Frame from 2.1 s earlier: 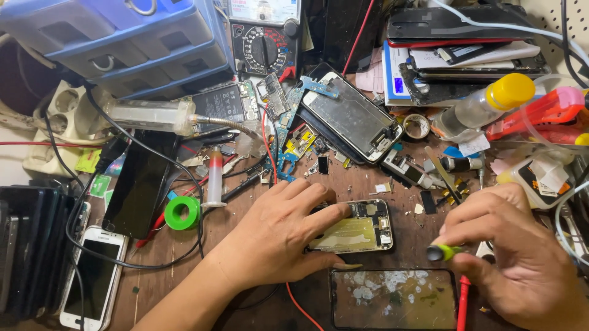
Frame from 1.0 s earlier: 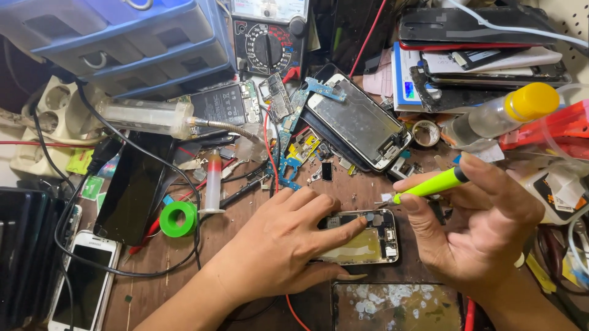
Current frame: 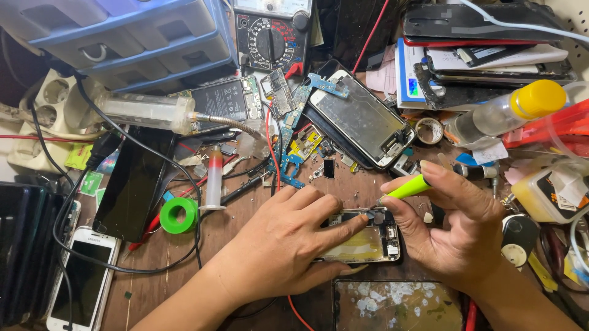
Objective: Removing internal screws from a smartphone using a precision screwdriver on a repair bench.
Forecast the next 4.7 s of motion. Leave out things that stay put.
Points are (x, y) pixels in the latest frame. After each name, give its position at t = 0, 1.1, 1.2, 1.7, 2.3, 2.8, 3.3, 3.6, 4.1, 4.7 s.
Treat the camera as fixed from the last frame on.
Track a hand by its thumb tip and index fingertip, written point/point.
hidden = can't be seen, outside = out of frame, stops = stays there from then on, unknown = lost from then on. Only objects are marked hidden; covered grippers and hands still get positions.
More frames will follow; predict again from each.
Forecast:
lime-green precision screwdriver: (411, 188) (403, 194) (405, 188) (401, 198) (404, 192) (407, 195) (404, 193) (402, 191) (403, 209) (395, 204)
right hand: (391, 203)/(425, 168) (409, 200)/(418, 180) (429, 185)/(413, 163) (389, 221)/(401, 180) (388, 199)/(407, 174) (387, 199)/(401, 172) (404, 205)/(401, 172) (413, 200)/(398, 168) (402, 217)/(404, 194) (383, 222)/(394, 185)

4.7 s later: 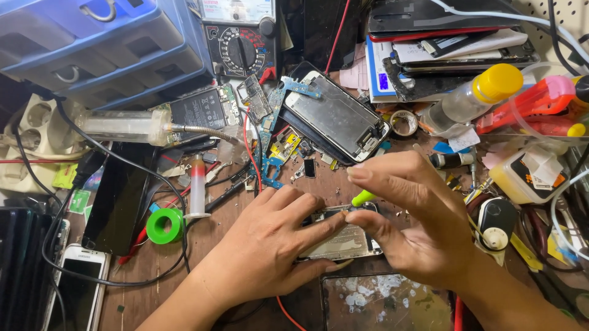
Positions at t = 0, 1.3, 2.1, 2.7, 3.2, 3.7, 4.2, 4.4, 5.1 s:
lime-green precision screwdriver: (364, 197) (371, 195) (368, 195) (374, 193) (434, 187) (425, 200) (415, 213) (423, 199) (427, 194)
right hand: (356, 216)/(360, 178) (360, 201)/(364, 179) (365, 201)/(365, 177) (362, 201)/(374, 175) (412, 187)/(415, 150) (361, 204)/(344, 192) (388, 203)/(378, 171) (394, 199)/(380, 172) (397, 197)/(402, 190)

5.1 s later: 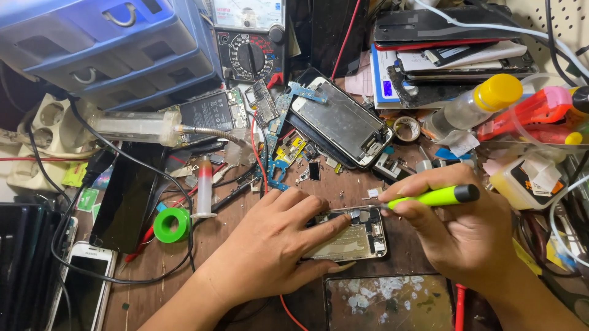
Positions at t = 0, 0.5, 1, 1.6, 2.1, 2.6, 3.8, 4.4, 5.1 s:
lime-green precision screwdriver: (431, 198) (402, 204) (402, 204) (401, 205) (430, 200) (416, 189) (419, 185) (469, 192) (364, 221)
left hand: (339, 267)/(347, 221) (338, 265)/(347, 220) (341, 265)/(348, 221) (342, 265)/(348, 221) (339, 266)/(347, 220) (344, 272)/(345, 218) (349, 272)/(349, 198) (350, 257)/(319, 214) (348, 270)/(333, 225)
right hand: (402, 199)/(406, 193) (377, 216)/(379, 196) (377, 213)/(381, 195) (378, 213)/(378, 196) (406, 199)/(404, 194) (384, 193)/(396, 181) (386, 187)/(397, 177) (443, 188)/(435, 189) (378, 213)/(353, 211)

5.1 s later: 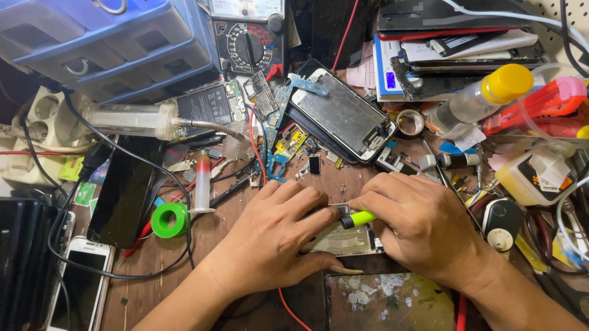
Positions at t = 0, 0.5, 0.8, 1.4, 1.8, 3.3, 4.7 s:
lime-green precision screwdriver: (364, 217) (365, 207) (372, 209) (377, 213) (383, 216) (381, 187) (386, 194)
opened smartphone chassis without screen: (341, 231) (339, 230) (342, 228) (343, 227) (342, 227) (342, 244) (339, 244)
small black and gray phone component: (364, 217) (366, 221) (366, 223) hidden hidden hidden (310, 174)
left hand: (348, 266)/(333, 221) (346, 263)/(330, 218) (346, 259)/(332, 218) (347, 261)/(330, 219) (347, 264)/(332, 218) (342, 283)/(359, 226) (344, 272)/(323, 239)
right hand: (379, 209)/(353, 206) (397, 209)/(362, 201) (400, 211)/(368, 203) (368, 234)/(371, 213) (367, 227)/(380, 218) (383, 184)/(361, 173) (364, 210)/(365, 189)

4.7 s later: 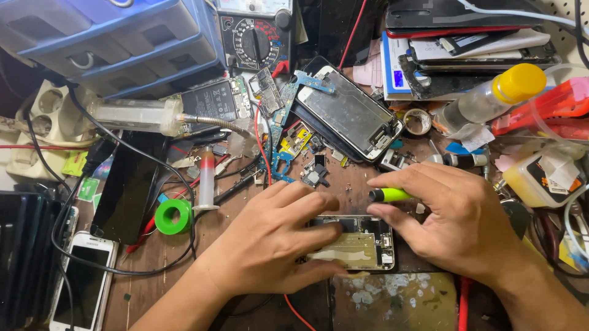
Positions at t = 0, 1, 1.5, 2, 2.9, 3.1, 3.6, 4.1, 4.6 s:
lime-green precision screwdriver: (394, 194) (399, 215) (428, 176) (409, 197) (513, 158) (522, 163) (522, 165) (517, 167) (527, 171)
opened smartphone chassis without screen: (346, 244) (350, 245) (356, 240) (348, 240) (348, 242) (348, 243) (348, 241) (349, 237) (349, 217)
left hand: (350, 272)/(329, 239) (351, 279)/(342, 235) (347, 238)/(348, 180) (348, 247)/(343, 173) (349, 250)/(345, 181) (349, 251)/(344, 178) (348, 251)/(343, 177) (347, 244)/(341, 176) (327, 213)/(335, 179)
right hand: (370, 210)/(372, 189) (389, 226)/(381, 215) (393, 191)/(404, 176) (380, 215)/(372, 182) (500, 158)/(450, 150) (524, 158)/(473, 145) (520, 166)/(471, 149) (508, 168)/(469, 149) (532, 171)/(481, 149)

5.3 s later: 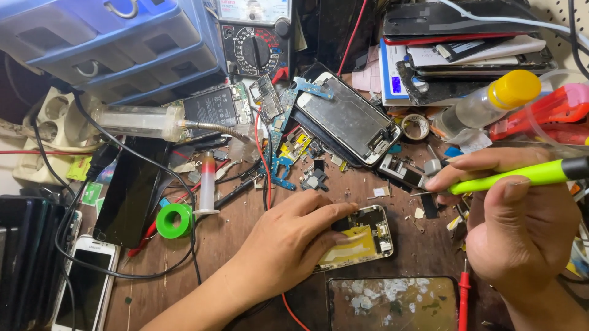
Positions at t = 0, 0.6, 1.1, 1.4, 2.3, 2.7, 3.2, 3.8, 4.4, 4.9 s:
lime-green precision screwdriver: (517, 177) (480, 181) (434, 185) (424, 190) (421, 191) (417, 206) (405, 204) (420, 207) (417, 211) hidden
opened smartphone chassis without screen: (348, 239) (348, 233) (346, 227) (346, 228) (346, 228) (346, 227) (346, 228) (349, 228) (346, 233) (344, 233)
left hand: (339, 231)/(355, 208) (352, 270)/(356, 201) (350, 263)/(352, 200) (350, 261)/(352, 200) (352, 262)/(351, 200) (351, 262)/(352, 199) (349, 261)/(354, 199) (353, 262)/(355, 199) (348, 266)/(356, 204) (347, 266)/(355, 207)
right hand: (507, 179)/(464, 159) (470, 187)/(432, 169) (407, 204)/(451, 145) (397, 205)/(434, 166) (394, 208)/(427, 169) (408, 220)/(439, 194) (414, 201)/(402, 192) (416, 216)/(407, 193) (422, 241)/(387, 192) (407, 226)/(389, 209)

